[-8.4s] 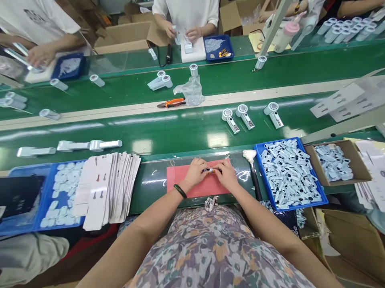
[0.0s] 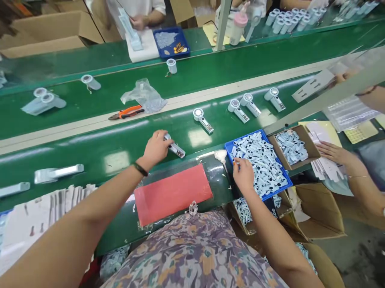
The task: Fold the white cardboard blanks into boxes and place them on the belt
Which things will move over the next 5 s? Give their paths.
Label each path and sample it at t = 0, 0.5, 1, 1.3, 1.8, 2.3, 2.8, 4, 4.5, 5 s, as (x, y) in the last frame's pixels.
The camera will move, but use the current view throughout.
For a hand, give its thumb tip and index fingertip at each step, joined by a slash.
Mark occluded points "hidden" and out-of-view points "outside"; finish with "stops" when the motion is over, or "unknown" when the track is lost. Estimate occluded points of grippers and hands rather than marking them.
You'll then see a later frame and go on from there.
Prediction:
light blue handheld fan: (174, 147) (175, 131) stops
light blue handheld fan: (58, 173) (58, 173) (74, 168) (159, 178) (183, 189) (196, 190) (197, 189) (169, 135) stops
small light blue fan cover: hidden hidden (200, 165) (197, 175) (189, 189) hidden hidden hidden hidden hidden
small light blue fan cover: hidden hidden hidden hidden hidden hidden hidden (239, 152) (238, 170) (260, 169)
left hand: (167, 145)/(172, 144) (124, 165)/(132, 154) (74, 166)/(68, 168) (152, 187)/(150, 178) (185, 195)/(185, 187) (191, 197)/(190, 194) (189, 196)/(190, 193) (127, 158)/(135, 147) unknown

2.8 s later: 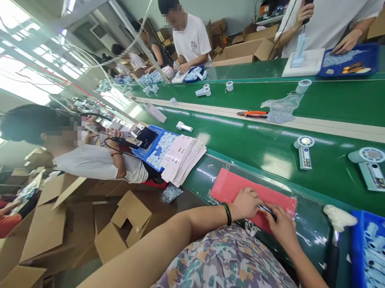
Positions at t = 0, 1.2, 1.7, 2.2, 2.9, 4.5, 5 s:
light blue handheld fan: (263, 210) (304, 155) stops
light blue handheld fan: (184, 126) (184, 126) hidden hidden (259, 195) hidden hidden
small light blue fan cover: hidden (374, 231) (355, 249) outside outside hidden hidden
left hand: (256, 208)/(259, 206) (230, 142)/(240, 138) unknown
right hand: (264, 210)/(260, 203) (368, 230)/(371, 229) (350, 240)/(360, 245) outside outside unknown

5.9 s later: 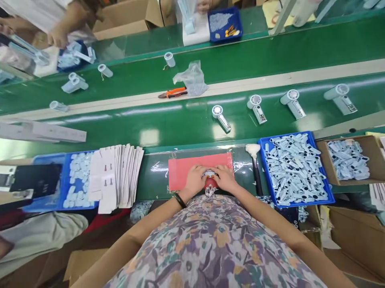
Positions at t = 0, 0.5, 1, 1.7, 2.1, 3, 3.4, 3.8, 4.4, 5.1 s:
light blue handheld fan: (209, 174) (207, 154) (217, 121) stops
white cardboard box blank: (104, 178) (104, 178) (104, 178) (93, 181) (95, 188) (164, 190) (137, 196) (169, 193) (158, 185) (148, 204)
left hand: (206, 173)/(210, 168) (202, 157)/(206, 157) (197, 140)/(205, 133) (114, 188)/(113, 179) (114, 200)/(123, 191) (165, 200)/(169, 170) (163, 198)/(161, 161) (186, 192)/(171, 161) (181, 185)/(166, 172) (170, 184)/(171, 166)
right hand: (214, 174)/(209, 168) (223, 169)/(218, 165) (227, 174)/(222, 172) (174, 178)/(176, 174) (134, 170)/(136, 166) unknown

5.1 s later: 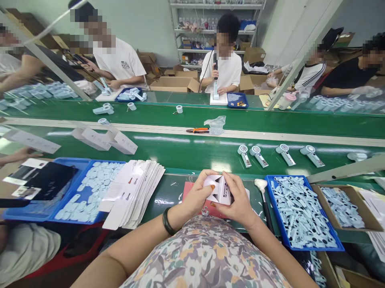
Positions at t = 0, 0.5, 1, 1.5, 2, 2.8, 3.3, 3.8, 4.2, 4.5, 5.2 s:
white cardboard box blank: (217, 190) (198, 182) (220, 163) (239, 149) (248, 149) stops
white cardboard box blank: (125, 190) (125, 190) (125, 190) (125, 190) (125, 188) (163, 202) (182, 218) (201, 221) (192, 198) (199, 191) (203, 191)
left hand: (217, 188)/(215, 177) (192, 195)/(197, 166) (201, 170)/(199, 160) (195, 159)/(191, 152) (130, 196)/(135, 195) (157, 192)/(159, 178) (181, 202)/(184, 195) (192, 236)/(196, 207) (194, 208)/(196, 180) (203, 212)/(201, 177) (201, 206)/(202, 186)
right hand: (214, 200)/(222, 172) (198, 193)/(206, 167) (224, 166)/(225, 161) (232, 149)/(250, 149) (230, 161)/(242, 161) (177, 203)/(177, 181) (198, 225)/(197, 211) unknown

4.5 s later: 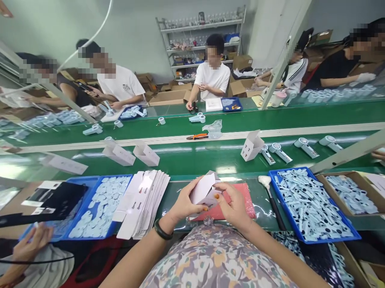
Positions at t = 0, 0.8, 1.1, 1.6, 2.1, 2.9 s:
white cardboard box blank: (205, 192) (208, 191) (211, 188) (217, 191) (217, 192) (212, 176)
left hand: (208, 209)/(204, 178) (206, 203)/(205, 184) (200, 185)/(204, 182) (214, 185)/(212, 179) (213, 186)/(213, 176) (197, 163)/(209, 158)
right hand: (214, 194)/(210, 188) (215, 191)/(218, 169) (211, 199)/(219, 170) stops

